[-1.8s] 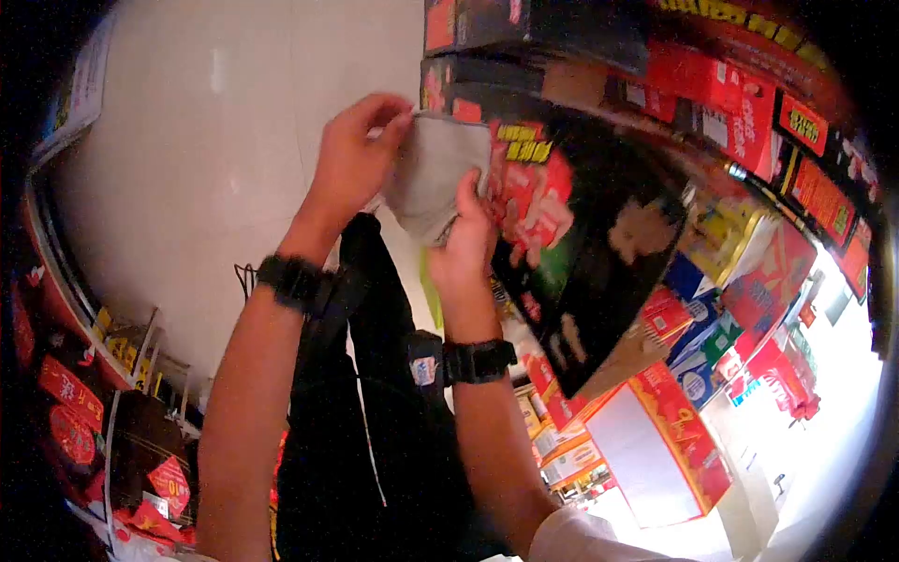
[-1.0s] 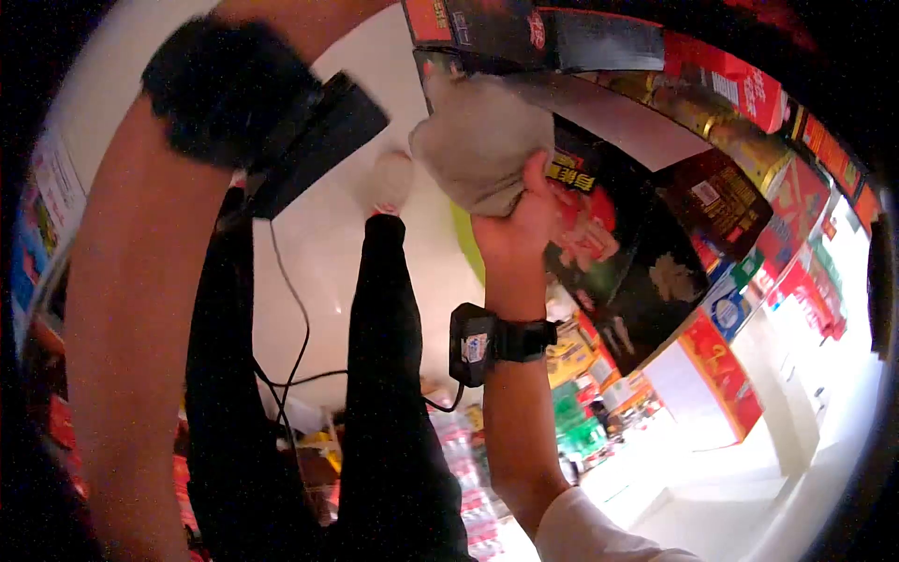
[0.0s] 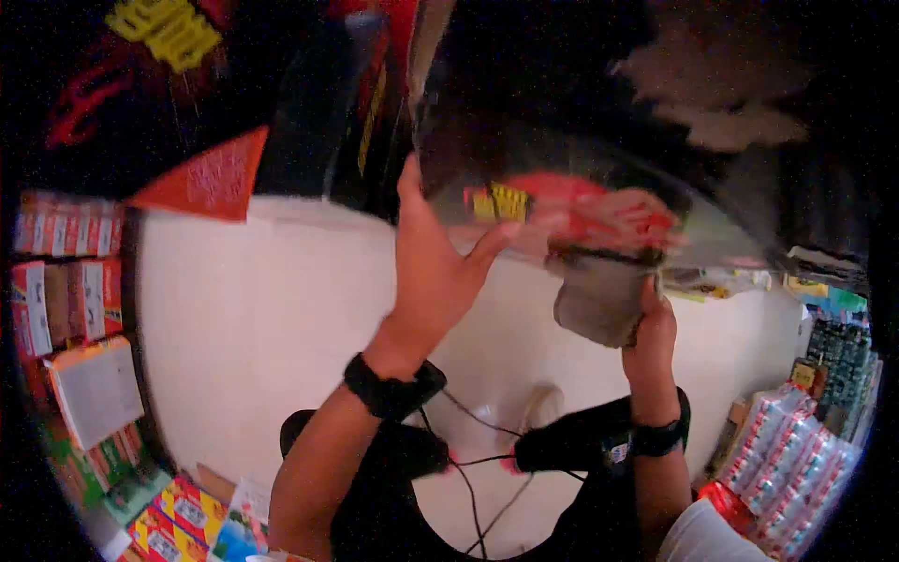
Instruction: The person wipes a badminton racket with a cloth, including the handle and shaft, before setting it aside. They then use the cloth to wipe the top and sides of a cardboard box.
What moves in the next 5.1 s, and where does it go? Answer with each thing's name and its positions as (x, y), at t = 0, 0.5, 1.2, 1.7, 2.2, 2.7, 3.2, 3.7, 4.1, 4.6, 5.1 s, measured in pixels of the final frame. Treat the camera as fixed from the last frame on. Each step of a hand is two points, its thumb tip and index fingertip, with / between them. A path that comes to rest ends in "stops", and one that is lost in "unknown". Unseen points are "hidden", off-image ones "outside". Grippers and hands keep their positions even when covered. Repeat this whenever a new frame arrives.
grey cloth: (601, 298) (621, 274) (676, 199) (690, 191) (628, 230) (625, 229) (629, 229) (620, 226) (613, 222) (618, 226) (600, 214)
black and green cardboard box: (604, 155) (626, 183) (714, 218) (623, 185) (698, 231) (687, 220) (658, 187) (687, 219) (735, 250) (726, 243) (724, 222)
left hand: (510, 227)/(426, 151) (504, 212)/(449, 161) (740, 240)/(792, 118) (749, 109)/(681, 40) (773, 232)/(708, 98) (756, 150)/(668, 56) outside unknown
right hand: (648, 274)/(629, 272) (643, 263)/(636, 282) (639, 246)/(662, 207) (685, 260)/(716, 205) (611, 253)/(621, 220) (611, 247)/(620, 218) (617, 249)/(621, 218) (605, 246)/(616, 217) (601, 240)/(605, 216) (607, 244)/(611, 218) (587, 238)/(592, 217)

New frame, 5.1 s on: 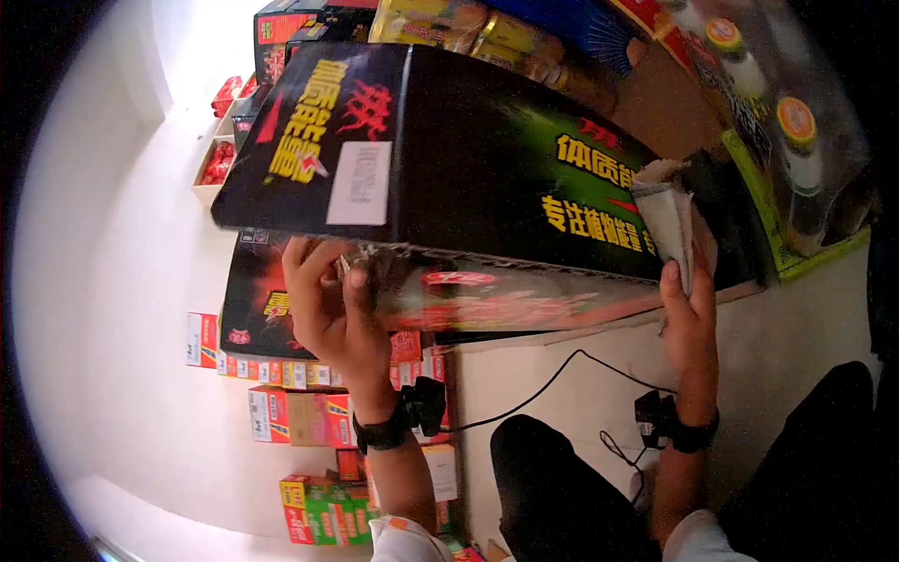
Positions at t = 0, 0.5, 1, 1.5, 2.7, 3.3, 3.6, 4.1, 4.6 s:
grey cloth: (674, 222) (565, 160) (650, 269) (590, 424) (639, 394) stops
black and green cardboard box: (506, 211) (510, 204) (542, 207) (538, 207) (530, 209) (530, 211) (532, 210) (532, 207) (535, 222)
left hand: (349, 258)/(347, 252) (322, 245)/(321, 243) (383, 244)/(371, 236) (360, 226)/(356, 231) (379, 228)/(367, 215) (384, 224)/(374, 212) (392, 233)/(386, 221) (380, 222)/(380, 225) (296, 256)/(316, 252)
right hand: (664, 265)/(680, 229) (558, 151)/(600, 131) (658, 322)/(676, 319) (619, 438)/(619, 420) (656, 416)/(659, 401) stops

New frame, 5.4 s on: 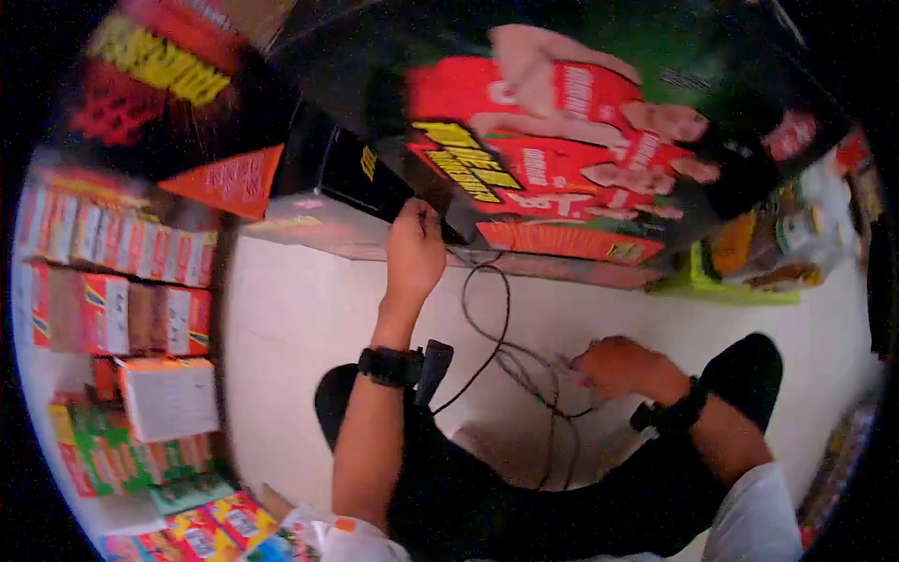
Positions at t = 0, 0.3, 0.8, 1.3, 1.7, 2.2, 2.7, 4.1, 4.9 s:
grey cloth: (569, 370) (576, 368) (708, 181) (497, 73) (514, 139) (316, 116) (306, 162) (366, 322) (310, 244)
black and green cardboard box: (548, 126) (595, 97) (506, 119) (408, 124) (300, 217) stops
left hand: (431, 210)/(429, 209) (437, 183)/(442, 168) (488, 215)/(468, 171) (507, 203)/(490, 169) (513, 212)/(507, 180) (502, 229)/(481, 192) (402, 253)/(401, 255) (362, 333)/(335, 307) (349, 253)/(312, 247)
right hand: (585, 384)/(583, 370) (589, 377)/(590, 367) (786, 518)/(851, 350) (553, 153)/(450, 95) (527, 230)/(517, 186) (193, 81)/(248, 64) (339, 209)/(315, 170) (378, 316)/(379, 309) (316, 269)/(306, 252)

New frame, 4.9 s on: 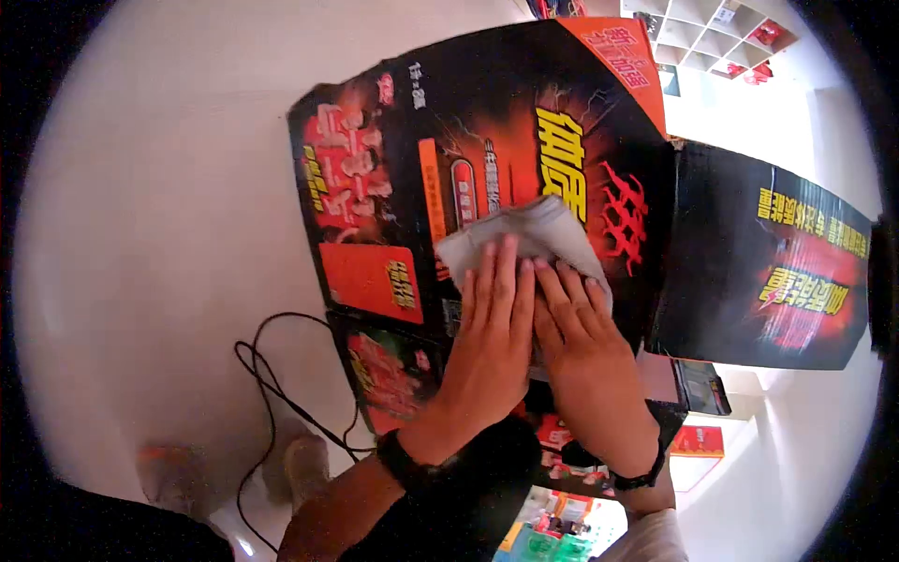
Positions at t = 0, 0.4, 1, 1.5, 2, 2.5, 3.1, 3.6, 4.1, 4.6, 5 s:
grey cloth: (523, 253) (571, 221) (600, 234) (492, 225) (513, 41) (592, 105) (493, 268) (469, 243) (546, 285) (579, 310) (418, 306)
left hand: (518, 327)/(522, 260) (559, 283)/(572, 209) (606, 302)/(616, 237) (532, 274)/(514, 215) (528, 96)/(529, 31) (599, 167)/(624, 118) (521, 303)/(505, 258) (506, 287)/(482, 243) (550, 337)/(558, 294) (587, 361)/(597, 321) (445, 337)/(434, 305)
right hand: (555, 341)/(549, 292) (569, 303)/(578, 246) (606, 332)/(611, 268) (531, 302)/(518, 238) (544, 109)/(531, 38) (605, 212)/(617, 138) (507, 341)/(512, 288) (485, 314)/(482, 264) (531, 364)/(553, 322) (558, 380)/(590, 341) (422, 357)/(422, 317)

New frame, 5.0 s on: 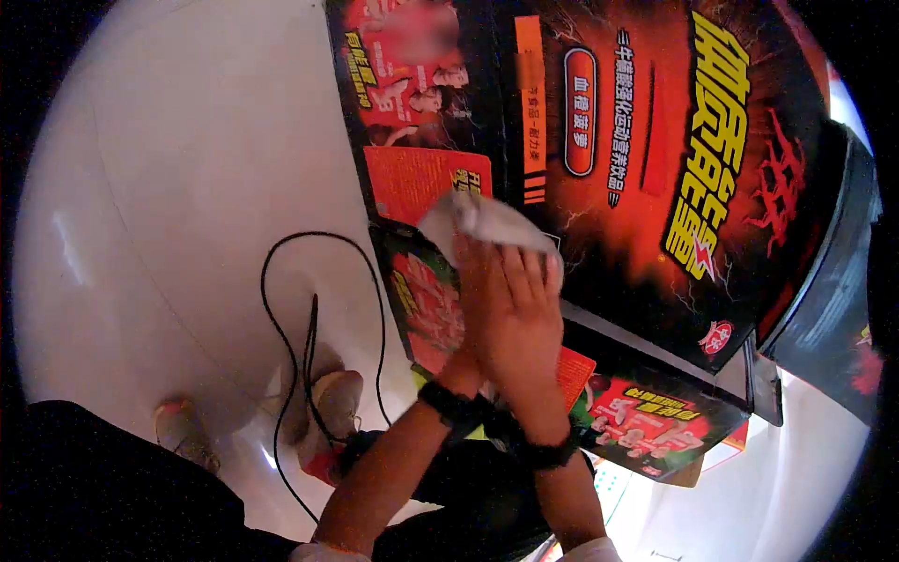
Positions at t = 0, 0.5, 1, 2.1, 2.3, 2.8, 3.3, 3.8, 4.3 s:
grey cloth: (487, 232) (440, 88) (496, 8) (383, 116) (456, 162) (391, 188) (464, 110) (264, 101) hidden
left hand: (516, 273)/(506, 232) (451, 170)/(434, 125) (519, 80)/(512, 23) (410, 153)/(387, 106) (481, 215)/(476, 165) (436, 218)/(414, 178) (499, 164)/(498, 130) (294, 122)/(268, 122) unknown
right hand: (488, 299)/(493, 248) (439, 159)/(443, 92) (503, 94)/(514, 23) (389, 168)/(378, 127) (466, 243)/(460, 180) (392, 227)/(385, 190) (502, 155)/(498, 144) (310, 76)/(310, 50) unknown

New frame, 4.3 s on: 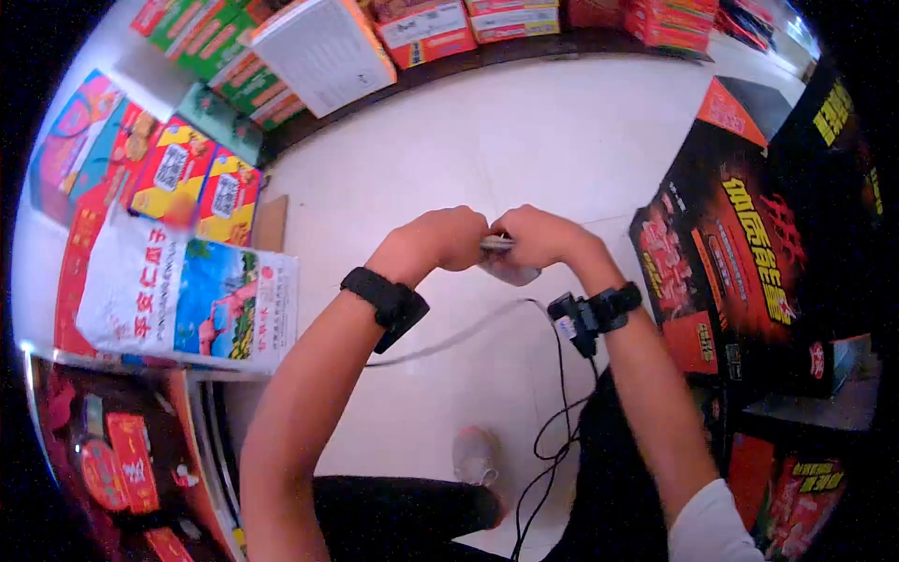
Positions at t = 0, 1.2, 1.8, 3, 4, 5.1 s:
grey cloth: (503, 256) (448, 309) (553, 324) (862, 229) hidden hidden
left hand: (479, 253)/(471, 247) (447, 313)/(438, 315) (567, 303)/(579, 285) unknown
right hand: (501, 264)/(496, 248) (466, 309)/(479, 305) (573, 290)/(574, 276) unknown

